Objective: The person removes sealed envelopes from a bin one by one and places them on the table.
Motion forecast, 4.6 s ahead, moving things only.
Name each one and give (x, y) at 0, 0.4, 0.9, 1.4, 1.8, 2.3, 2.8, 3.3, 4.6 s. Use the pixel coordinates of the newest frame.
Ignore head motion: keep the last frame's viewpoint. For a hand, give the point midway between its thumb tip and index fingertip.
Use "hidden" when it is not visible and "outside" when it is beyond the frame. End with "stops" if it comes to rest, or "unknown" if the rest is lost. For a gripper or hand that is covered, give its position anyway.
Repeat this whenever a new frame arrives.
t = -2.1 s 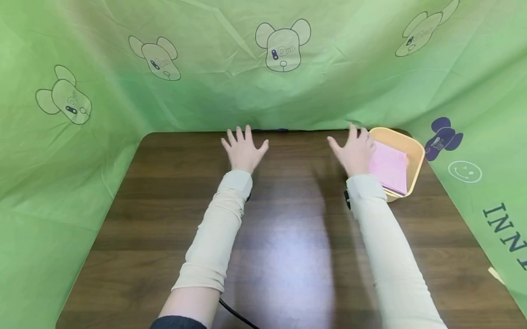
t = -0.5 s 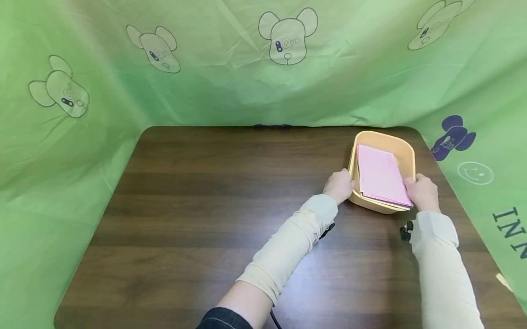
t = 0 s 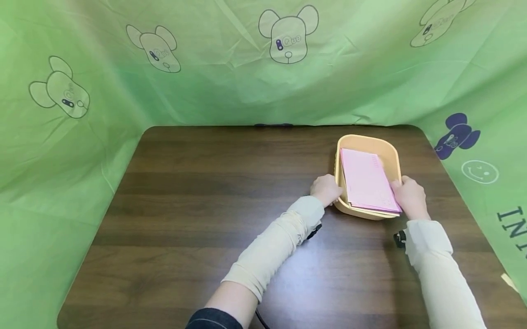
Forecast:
yellow plastic bin: (368, 177) (350, 182) (321, 188) (291, 189) (279, 188) (275, 190) stops
pink envelope: (368, 180) (350, 186) (323, 192) (293, 192) (280, 192) (276, 193) (275, 194) (275, 192) (323, 158)
left hand: (345, 194) (325, 202) (297, 211) (266, 205) (254, 188) (251, 184) stops
right hand: (405, 183) (385, 189) (358, 192) (326, 191) (313, 190) (306, 190) (295, 220) (299, 215) (348, 178)

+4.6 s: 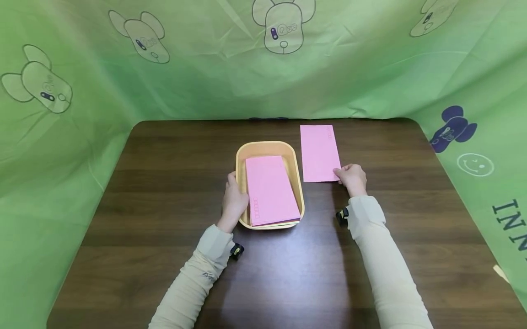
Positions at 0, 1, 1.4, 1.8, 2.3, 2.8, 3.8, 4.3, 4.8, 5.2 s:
pink envelope: (271, 189) (271, 189) (271, 189) (270, 188) (271, 189) (270, 187) (289, 162) (335, 142) (360, 148) (359, 153)
right hand: (344, 173) (339, 167) (298, 185) (292, 205) (293, 204) (294, 199) (319, 175) (362, 157) (386, 157) (387, 163)

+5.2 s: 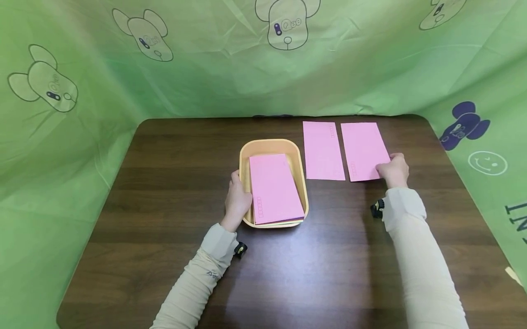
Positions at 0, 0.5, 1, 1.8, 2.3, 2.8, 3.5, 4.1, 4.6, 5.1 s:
pink envelope: (275, 187) (275, 187) (275, 187) (275, 187) (275, 188) (274, 187) (286, 179) (341, 190) (334, 224) (333, 225)
right hand: (395, 161) (387, 166) (388, 167) (312, 171) (295, 201) (296, 200) (316, 191) (368, 209) (362, 243) (361, 245)

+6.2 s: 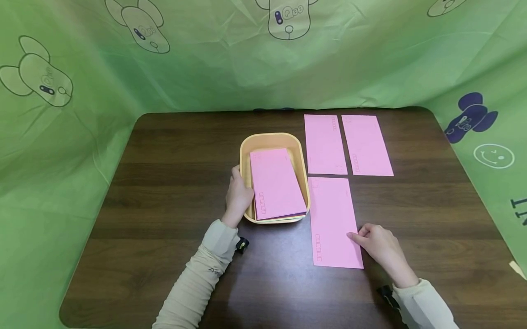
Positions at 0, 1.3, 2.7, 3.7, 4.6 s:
pink envelope: (277, 183) (277, 186) (277, 179) (325, 180) (388, 221)
right hand: (363, 241) (297, 194) (301, 189) (349, 193) (415, 239)

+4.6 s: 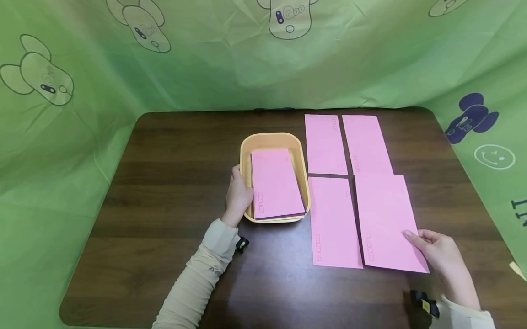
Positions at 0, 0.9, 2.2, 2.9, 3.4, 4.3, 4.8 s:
pink envelope: (277, 183) (277, 183) (277, 183) (276, 182) (276, 182) (317, 162) (409, 162)
right hand: (415, 239) (417, 241) (395, 213) (300, 206) (302, 200) (351, 186) (450, 188)

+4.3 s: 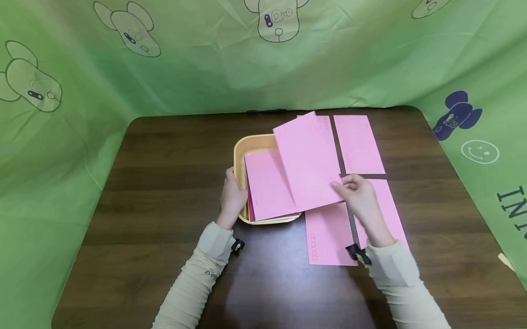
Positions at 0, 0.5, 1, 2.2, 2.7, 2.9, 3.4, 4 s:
pink envelope: (310, 162) (399, 159) (419, 179) hidden (414, 182) stops
right hand: (343, 185) (438, 183) (447, 200) unknown

